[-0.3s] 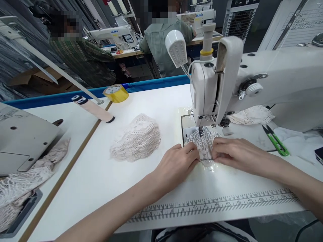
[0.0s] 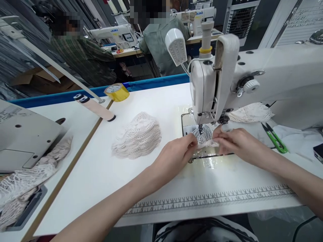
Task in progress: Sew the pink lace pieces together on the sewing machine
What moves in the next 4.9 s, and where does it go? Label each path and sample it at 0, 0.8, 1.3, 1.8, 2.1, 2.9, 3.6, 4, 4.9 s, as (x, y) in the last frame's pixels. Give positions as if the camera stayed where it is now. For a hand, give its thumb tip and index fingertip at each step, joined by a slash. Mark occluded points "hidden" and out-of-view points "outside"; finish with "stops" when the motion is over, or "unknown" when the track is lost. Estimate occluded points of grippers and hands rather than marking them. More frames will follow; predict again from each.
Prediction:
pale pink lace piece: (204, 138) (203, 138) (204, 141) (205, 138) (205, 137) (204, 135) (203, 133) (201, 133) (202, 130)
left hand: (194, 146)/(195, 148) (206, 143)/(200, 145) (199, 158)/(209, 151) (199, 154)/(206, 146) (198, 145)/(204, 138) (198, 136)/(202, 142) (199, 135)/(201, 144) (200, 151)/(203, 145) (204, 152)/(203, 138)
right hand: (215, 139)/(212, 143) (215, 137)/(207, 137) (216, 147)/(211, 151) (218, 144)/(211, 148) (216, 137)/(208, 139) (207, 139)/(205, 138) (204, 137)/(206, 137) (208, 143)/(205, 145) (211, 138)/(205, 140)

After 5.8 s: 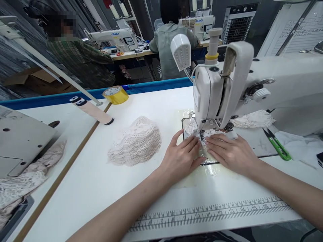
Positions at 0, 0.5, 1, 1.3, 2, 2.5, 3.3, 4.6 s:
pale pink lace piece: (204, 134) (203, 134) (203, 133) (203, 134) (202, 154) (208, 156) (209, 156) (205, 147)
left hand: (205, 156)/(205, 145) (205, 153)/(204, 143) (205, 152)/(204, 142) (204, 151)/(203, 140) (196, 146)/(203, 141) (205, 155)/(207, 145) (205, 154)/(206, 144) (198, 159)/(199, 159)
right hand: (210, 149)/(206, 147) (210, 145)/(207, 140) (210, 145)/(207, 139) (210, 146)/(206, 137) (215, 149)/(204, 147) (212, 146)/(207, 136) (211, 147)/(207, 135) (211, 171)/(208, 150)

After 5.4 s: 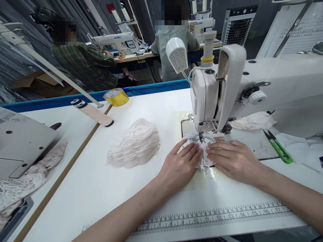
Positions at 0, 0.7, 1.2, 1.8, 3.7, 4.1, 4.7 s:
pale pink lace piece: (204, 148) (202, 145) (202, 142) (201, 138) hidden (193, 186) (204, 171)
right hand: (214, 155)/(207, 158) (213, 152)/(204, 152) (213, 151)/(205, 151) (216, 150)/(205, 149) unknown

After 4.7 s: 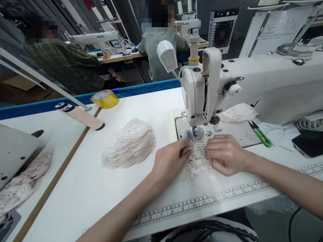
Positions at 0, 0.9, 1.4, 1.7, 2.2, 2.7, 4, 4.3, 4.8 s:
pale pink lace piece: (199, 161) (205, 169) (201, 170) (205, 169) (206, 175) (207, 173) (211, 161) (209, 157) (209, 155)
left hand: (189, 150)/(188, 150) (196, 156)/(194, 152) (198, 155)/(194, 156) (191, 152)/(192, 157) (194, 156)/(194, 159) (195, 155)/(197, 154) (202, 157)/(202, 148) (201, 155)/(201, 144) (203, 155)/(200, 143)
right hand: (212, 157)/(206, 162) (197, 155)/(199, 159) (200, 154)/(198, 154) (203, 153)/(198, 148) (205, 158)/(200, 156) (209, 156)/(201, 160) (210, 139)/(200, 139) (207, 140)/(200, 134) (205, 139)/(198, 131)

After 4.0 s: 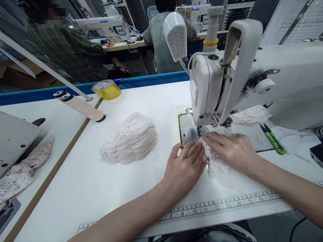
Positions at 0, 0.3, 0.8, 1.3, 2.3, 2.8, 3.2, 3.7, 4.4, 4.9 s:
pale pink lace piece: (216, 165) (213, 160) (214, 157) (213, 156) (206, 143) (206, 136) stops
left hand: (206, 160)/(207, 149) (205, 157)/(206, 145) (208, 158)/(205, 144) (209, 160)/(205, 145) (205, 156)/(204, 145) (201, 140)/(202, 139) (196, 135)/(199, 143) (203, 140)/(200, 137) (195, 137)/(202, 138) (199, 139)/(201, 137)
right hand: (216, 141)/(205, 140) (213, 141)/(205, 133) (210, 139)/(203, 130) (211, 138)/(203, 128) (208, 150)/(204, 141) (211, 137)/(207, 137) (210, 138)/(205, 136) (209, 136)/(206, 135) (209, 136)/(205, 135) (209, 134)/(205, 133)

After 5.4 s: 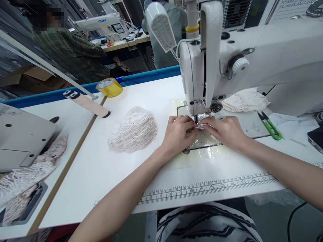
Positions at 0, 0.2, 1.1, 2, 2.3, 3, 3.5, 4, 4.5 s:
pale pink lace piece: (202, 124) (203, 127) (201, 128) (201, 125) (200, 123) (199, 124) (207, 133) stops
left hand: (195, 128)/(198, 129) (195, 130)/(199, 130) (199, 141)/(200, 133) (199, 140)/(198, 134) (197, 137)/(197, 131) (196, 133)/(195, 126) (201, 141)/(203, 131) stops
right hand: (203, 125)/(202, 125) (205, 131)/(202, 129) (207, 131)/(201, 134) (203, 134)/(200, 130) (203, 135)/(199, 128) (202, 132)/(198, 124) (213, 123)/(198, 119) (211, 125)/(199, 118) (216, 122)/(204, 122)

